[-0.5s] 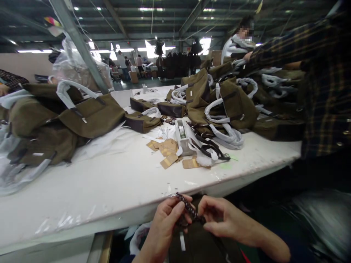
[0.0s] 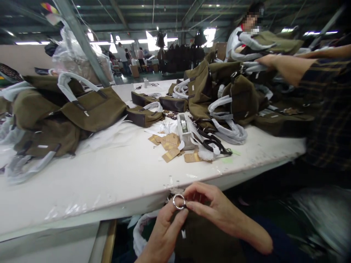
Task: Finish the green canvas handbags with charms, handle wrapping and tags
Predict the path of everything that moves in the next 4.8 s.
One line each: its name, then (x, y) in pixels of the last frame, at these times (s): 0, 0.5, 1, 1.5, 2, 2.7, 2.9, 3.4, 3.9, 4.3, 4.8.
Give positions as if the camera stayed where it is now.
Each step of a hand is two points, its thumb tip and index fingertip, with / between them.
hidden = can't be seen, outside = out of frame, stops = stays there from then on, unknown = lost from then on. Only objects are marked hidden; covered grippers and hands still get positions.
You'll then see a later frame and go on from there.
brown braided charm with metal ring: (180, 202) (183, 211) (182, 209) (182, 207) (181, 198) (182, 219) (183, 224) (182, 233) (182, 228) (185, 228) (183, 240)
left hand: (187, 210)/(193, 211) (186, 221)/(192, 235) (190, 214)/(196, 223) (187, 218)/(194, 222) (177, 210)/(184, 205) (180, 222)/(181, 229) (179, 228)/(183, 236) (172, 232)/(178, 236) (174, 212)/(179, 237) (174, 217)/(173, 224) (178, 230)/(176, 248)
right hand: (186, 205)/(184, 202) (186, 204)/(179, 204) (183, 209)/(183, 210) (185, 201)/(189, 208) (188, 203)/(188, 202) (187, 219)/(186, 224) (188, 223)/(188, 238) (184, 233)/(183, 241) (182, 223)/(182, 233) (185, 224)/(186, 232) (183, 251)/(179, 242)

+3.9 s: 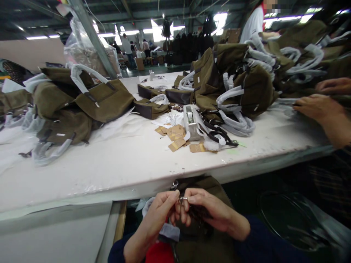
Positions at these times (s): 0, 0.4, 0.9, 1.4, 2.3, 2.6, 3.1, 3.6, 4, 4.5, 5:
olive green canvas handbag with wrapped handles: (203, 232) (203, 232) (203, 232) (203, 232) (203, 237) (202, 236) (202, 236) (201, 236) (200, 236) (202, 237) (219, 261)
brown braided charm with metal ring: (188, 205) (190, 205) (188, 216) (187, 210) (177, 194) (177, 196) (176, 199) (177, 200) (179, 208) (184, 206) (191, 204)
left hand: (181, 191)/(185, 213) (180, 195)/(179, 202) (184, 208)/(182, 223) (176, 198)/(177, 208) (175, 207)/(170, 211) (174, 204)/(171, 210) (175, 207)/(172, 213) (176, 214)/(173, 220) (172, 208)/(169, 216) (172, 202)/(170, 207) (182, 208)/(175, 214)
right hand: (188, 200)/(187, 208) (190, 201)/(191, 208) (188, 225)/(185, 218) (187, 217)/(183, 212) (178, 197)/(176, 193) (178, 199)/(176, 196) (178, 203)/(176, 198) (177, 205)/(175, 200) (180, 209)/(177, 207) (181, 214)/(182, 214) (199, 220)/(192, 208)

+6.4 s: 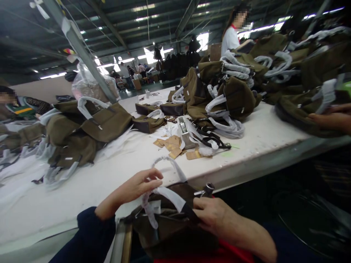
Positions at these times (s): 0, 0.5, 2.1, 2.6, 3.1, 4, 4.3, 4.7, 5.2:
olive green canvas handbag with wrapped handles: (170, 223) (189, 219) (203, 231) (201, 226) (201, 213) (201, 201) (202, 203) (197, 212) (194, 216)
small pale green sticker: hidden hidden hidden hidden hidden hidden (229, 149) (185, 203) (186, 206)
left hand: (162, 180)/(165, 180) (171, 205)/(168, 213) (186, 198)/(182, 214) (181, 191)/(184, 200) (181, 188)/(183, 196) (182, 193)/(182, 195) (181, 190)/(183, 196) (179, 188)/(182, 196) (176, 189)/(178, 198)
right hand: (196, 221)/(192, 221) (225, 214)/(218, 215) (188, 247)/(186, 242) (187, 226)/(187, 225) (188, 216)/(193, 221) (223, 155)/(223, 156) (231, 150)/(230, 153) (191, 205)/(189, 208) (184, 211)/(185, 213)

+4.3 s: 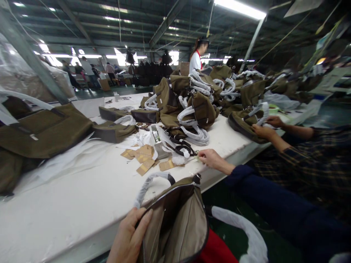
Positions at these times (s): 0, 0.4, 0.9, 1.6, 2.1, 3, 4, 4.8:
olive green canvas handbag with wrapped handles: (175, 223) (171, 235) (168, 241) (169, 242) (173, 246) (171, 247) (179, 226) hidden
small pale green sticker: (199, 157) (156, 230) (157, 233) (159, 236) hidden hidden hidden hidden
left hand: (152, 213)/(155, 219) (150, 210)/(153, 219) (146, 213)/(149, 223) (149, 215)/(150, 228) (155, 217)/(155, 231) (157, 219)/(160, 216) (156, 247)/(161, 232) unknown
right hand: (200, 158)/(200, 161) (163, 231)/(161, 235) (157, 237)/(157, 238) (167, 219)/(169, 216) (170, 236)/(170, 238) (170, 222)/(165, 216) outside (180, 168)/(181, 169)

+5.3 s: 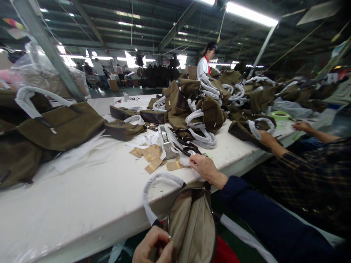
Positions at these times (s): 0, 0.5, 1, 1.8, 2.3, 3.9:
olive green canvas handbag with wrapped handles: hidden hidden (191, 229) (183, 241) (181, 233) (181, 231)
right hand: (192, 162)/(191, 164) (203, 192)/(204, 199) (194, 245)/(194, 251) (158, 195)/(157, 202) (179, 221)/(182, 224) (165, 252)/(166, 254)

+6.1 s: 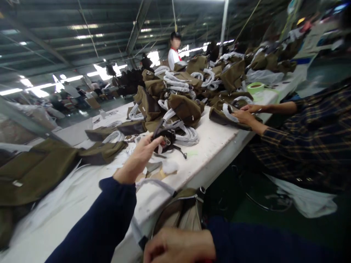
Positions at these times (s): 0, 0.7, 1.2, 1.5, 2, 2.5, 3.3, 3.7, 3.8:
olive green canvas handbag with wrapped handles: hidden (161, 236) (164, 240) (165, 235) (165, 240) (166, 240) (158, 242) (163, 238) (163, 238)
black shoulder strap with metal clasps: (166, 136) (160, 245) (152, 235) (154, 241) (158, 255) (141, 250) (144, 239) (145, 254) (145, 257)
left hand: (164, 140)/(165, 146) (148, 257)/(153, 255) (154, 262)/(160, 234) (175, 235)/(181, 227) outside (140, 252)/(140, 251) (140, 246)/(147, 229) (134, 251)/(142, 255) (133, 250)/(139, 262)

